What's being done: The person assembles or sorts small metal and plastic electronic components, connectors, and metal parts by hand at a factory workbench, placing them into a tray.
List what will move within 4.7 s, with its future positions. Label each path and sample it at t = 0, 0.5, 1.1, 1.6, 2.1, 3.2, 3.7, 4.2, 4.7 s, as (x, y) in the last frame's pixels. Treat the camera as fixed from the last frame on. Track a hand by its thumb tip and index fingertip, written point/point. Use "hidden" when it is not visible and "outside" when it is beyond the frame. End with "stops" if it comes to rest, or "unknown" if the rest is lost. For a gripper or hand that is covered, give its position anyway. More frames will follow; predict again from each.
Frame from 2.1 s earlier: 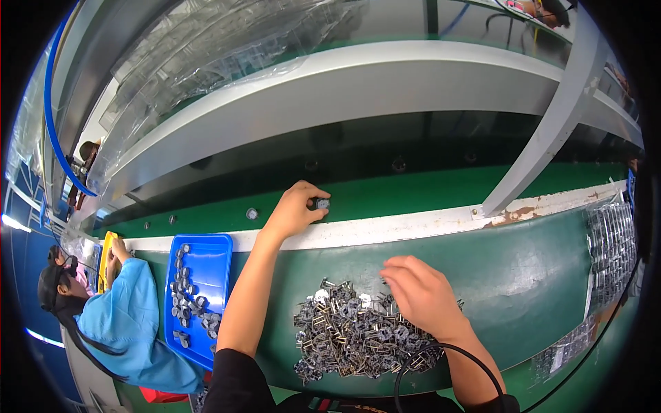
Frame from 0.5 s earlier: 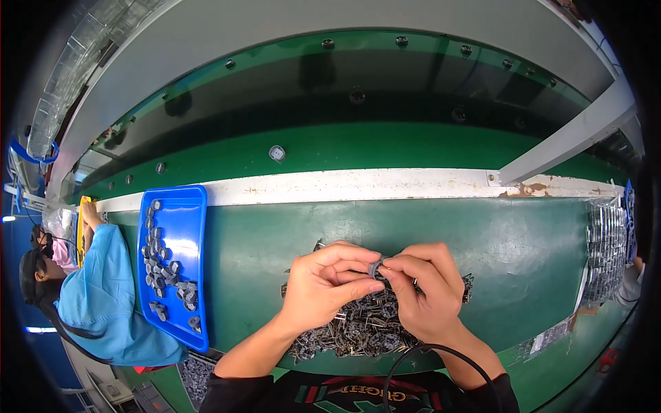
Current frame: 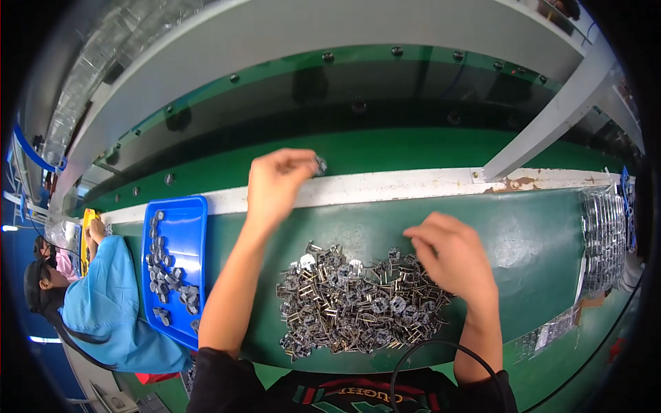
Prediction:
gray plastic plug housing: (319, 165) (294, 125) (480, 114) stops
gray plastic plug housing: (226, 172) (226, 172) (322, 231) (329, 267) (342, 273) (380, 115) stops
gray plastic plug housing: (168, 179) (168, 179) (168, 179) (168, 179) (168, 179) (168, 179) (168, 179) (303, 159) (316, 247)
two-pin metal insert: hidden (392, 254) (394, 246) (367, 266) (359, 272) hidden hidden hidden hidden
two-pin metal insert: hidden hidden hidden hidden hidden hidden (386, 260) (379, 258) (351, 277)
left hand: (311, 166)/(311, 155) (288, 139)/(286, 124) (328, 249)/(322, 220) (350, 283)/(350, 253) (359, 291)/(358, 261) (256, 134)/(245, 132) (263, 186)/(259, 171) (321, 174)/(312, 158) (346, 270)/(353, 239)
right hand: (420, 238)/(409, 229) (399, 258)/(392, 250) (395, 241)/(388, 232) (368, 266)/(370, 253) (360, 272)/(359, 264) (389, 270)/(375, 248) (383, 270)/(381, 255) (382, 259)/(380, 241) (357, 279)/(355, 269)

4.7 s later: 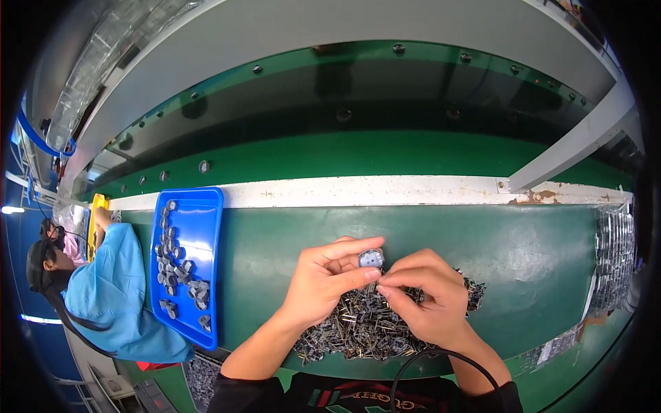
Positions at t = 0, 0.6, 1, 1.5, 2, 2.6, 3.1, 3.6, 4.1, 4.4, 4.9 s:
gray plastic plug housing: (371, 259) (364, 270) (367, 269) (372, 272) (372, 224) (345, 109) stops
gray plastic plug housing: (205, 166) (205, 166) (205, 166) (205, 166) (205, 166) (243, 164) (262, 163) (348, 245) (328, 249) (317, 248) (346, 266)
two-pin metal insert: (379, 283) (396, 271) (389, 278) (390, 282) hidden hidden hidden hidden hidden hidden hidden
two-pin metal insert: hidden hidden hidden hidden hidden hidden (389, 285) (408, 270) hidden hidden hidden
two-pin metal insert: hidden hidden hidden hidden hidden hidden hidden hidden (378, 267) (378, 268) (392, 261)
left hand: (372, 274)/(381, 242) (371, 287)/(382, 254) (381, 297)/(383, 267) (384, 300)/(385, 271) (357, 230)/(362, 214) (302, 115)/(289, 110) (261, 168)/(253, 152) (354, 263)/(347, 226) (353, 276)/(353, 235) (341, 258)/(355, 237) (363, 284)/(369, 257)
right hand: (384, 285)/(384, 275) (398, 272)/(402, 263) (393, 280)/(398, 270) (390, 284)/(398, 275) (409, 266)/(397, 248) (399, 266)/(404, 260) (397, 293)/(388, 268) (407, 270)/(400, 252) (427, 251)/(420, 240) (393, 273)/(393, 266) (407, 269)/(408, 259)

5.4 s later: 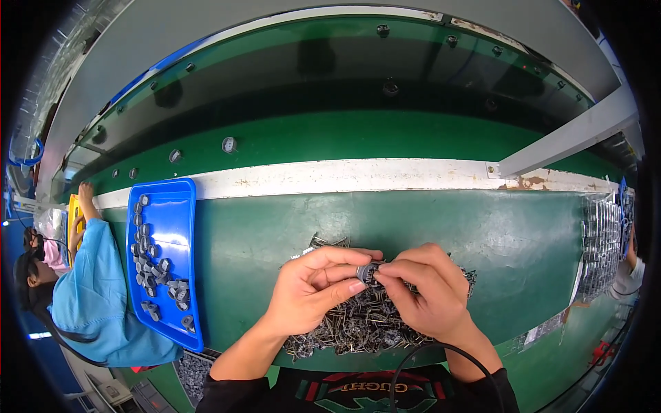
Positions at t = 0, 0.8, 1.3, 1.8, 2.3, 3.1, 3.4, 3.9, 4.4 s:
gray plastic plug housing: (368, 274) (337, 157) (349, 77) stops
gray plastic plug housing: (229, 145) (229, 145) (229, 145) (321, 182) (383, 264) (379, 248) (327, 130) (340, 93) (340, 93)
gray plastic plug housing: (176, 156) (176, 156) (176, 156) (176, 156) (176, 156) (176, 156) (176, 156) (176, 156) (326, 142)
two-pin metal insert: hidden hidden hidden (398, 275) (402, 257) (376, 249) (322, 132) hidden hidden
left hand: (357, 287)/(366, 259) (320, 161)/(322, 146) (296, 87)/(289, 84) (322, 199)/(316, 167) (366, 275)/(375, 236) (361, 254)/(371, 231) (315, 129)/(314, 119) (274, 136)/(269, 115) (311, 153)/(313, 129)
right hand: (380, 273)/(387, 266) (406, 254)/(405, 245) (387, 275)/(391, 268) (403, 277)/(386, 267) (401, 265)/(410, 253) (405, 256)/(398, 241) (387, 275)/(394, 271) (393, 274)/(399, 252) (394, 267)/(396, 251)

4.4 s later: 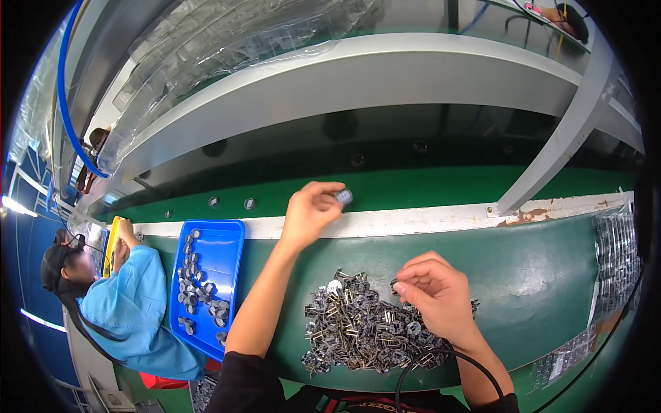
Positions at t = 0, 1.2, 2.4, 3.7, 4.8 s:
gray plastic plug housing: (344, 196) (374, 282) hidden (452, 158) (452, 158)
gray plastic plug housing: (249, 203) (249, 203) (315, 234) (328, 292) (334, 159)
left hand: (338, 206)/(340, 188) (381, 298)/(390, 275) (308, 233)/(304, 213) (366, 317)/(377, 293) (331, 157)/(330, 152)
right hand: (397, 290)/(397, 277) (395, 294)/(393, 283) (385, 289)/(392, 286) (376, 311)/(372, 306) (405, 293)/(410, 292)

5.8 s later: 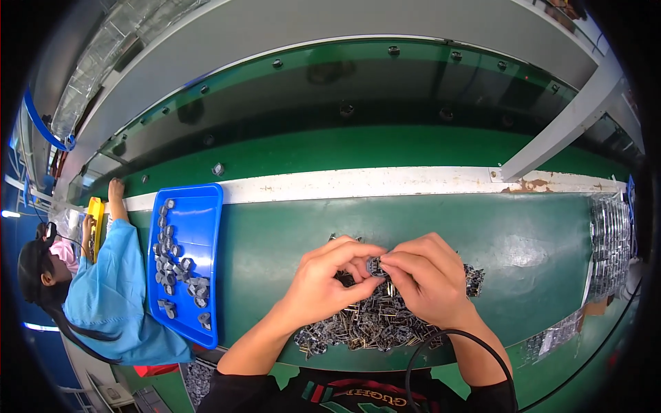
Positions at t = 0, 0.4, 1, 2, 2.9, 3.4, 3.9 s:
gray plastic plug housing: (375, 266) (364, 270) hidden (372, 118) stops
gray plastic plug housing: (218, 169) (218, 169) (218, 169) (320, 172) (376, 265) (382, 195) (390, 127)
two-pin metal insert: (381, 266) (368, 271) hidden hidden hidden hidden hidden
two-pin metal insert: hidden hidden (456, 263) (448, 294) (380, 266) (383, 195) (390, 123)
left hand: (375, 283)/(381, 250) (375, 285)/(382, 258) (290, 121)/(287, 117) (314, 177)/(312, 158) (377, 281)/(386, 246) (355, 192)/(359, 179) (325, 117)/(320, 111)
right hand: (388, 265)/(390, 258) (386, 276)/(373, 267) (459, 249)/(460, 247) (411, 260)/(417, 248) (389, 262)/(389, 256) (459, 220)/(456, 216) (434, 256)/(436, 253)

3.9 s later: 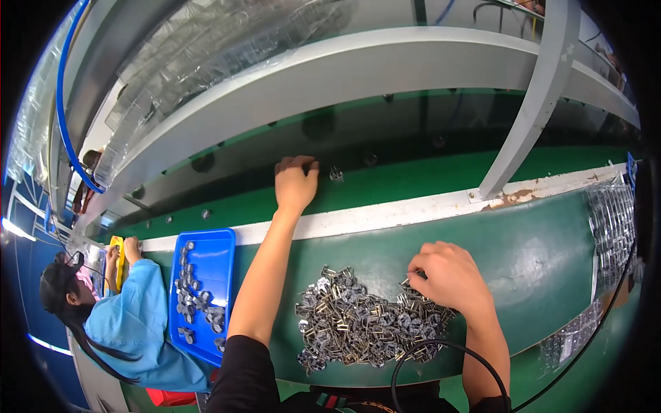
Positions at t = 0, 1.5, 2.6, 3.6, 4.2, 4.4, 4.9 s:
gray plastic plug housing: hidden (330, 279) (333, 264) (326, 169) stops
gray plastic plug housing: (206, 214) (206, 214) (206, 214) (272, 201) (331, 274) (333, 277) (335, 281)
two-pin metal insert: (407, 283) (368, 272) (350, 268) hidden hidden hidden hidden
two-pin metal insert: hidden hidden hidden (377, 285) (369, 286) (361, 286) (367, 281)
left hand: (314, 165)/(310, 160) (354, 302)/(356, 269) (343, 273)/(343, 257) (277, 206)/(271, 191) (349, 292)/(345, 261) (352, 294)/(348, 266) (350, 296)/(354, 272)
right hand: (416, 277)/(419, 274) (369, 286)/(370, 266) (391, 271)/(378, 261) (380, 287)/(378, 277) (375, 288)/(369, 277) (368, 291)/(366, 277) (374, 276)/(374, 267)

